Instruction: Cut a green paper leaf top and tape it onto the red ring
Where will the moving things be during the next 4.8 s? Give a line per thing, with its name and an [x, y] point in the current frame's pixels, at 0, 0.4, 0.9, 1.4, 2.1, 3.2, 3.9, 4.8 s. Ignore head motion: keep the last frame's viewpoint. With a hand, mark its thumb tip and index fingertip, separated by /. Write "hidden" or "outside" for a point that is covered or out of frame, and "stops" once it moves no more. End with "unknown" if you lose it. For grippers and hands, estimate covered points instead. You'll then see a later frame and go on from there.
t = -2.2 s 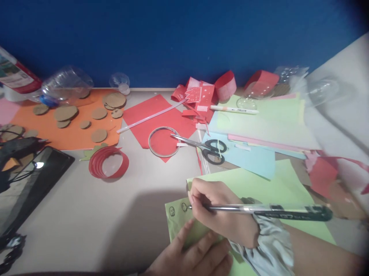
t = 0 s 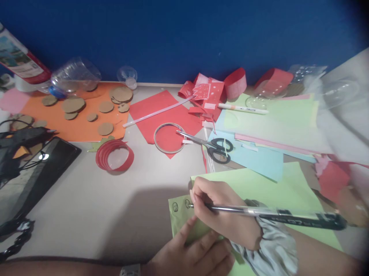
black and clear pen: [259, 213] [261, 212] [258, 210] [264, 215] [240, 215] [243, 219] [253, 217] [262, 212]
left hand: [216, 267]/[228, 256] [218, 269]/[229, 258] [217, 267]/[229, 256] [217, 268]/[230, 258] [225, 264]/[227, 245] [220, 263]/[220, 246] [220, 261]/[230, 254] [218, 267]/[231, 257]
right hand: [195, 196]/[204, 205] [195, 196]/[206, 204] [194, 197]/[204, 206] [195, 196]/[205, 205] [179, 196]/[194, 206] [185, 201]/[192, 211] [188, 196]/[197, 199] [196, 196]/[208, 207]

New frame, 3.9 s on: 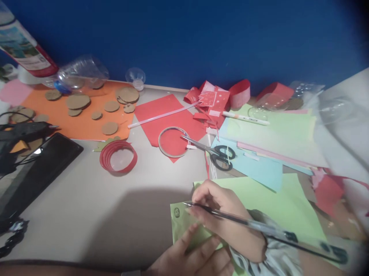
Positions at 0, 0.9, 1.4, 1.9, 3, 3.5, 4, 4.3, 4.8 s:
black and clear pen: [257, 226] [266, 222] [267, 229] [264, 261] [245, 229] [245, 231] [244, 230] [245, 232] [248, 232]
left hand: [219, 270]/[229, 263] [217, 275]/[230, 266] outside/[229, 267] unknown
right hand: [191, 201]/[199, 205] [199, 202]/[212, 214] [201, 202]/[211, 212] [200, 235]/[208, 244] [184, 203]/[192, 214] [184, 203]/[192, 214] [184, 204]/[192, 215] stops

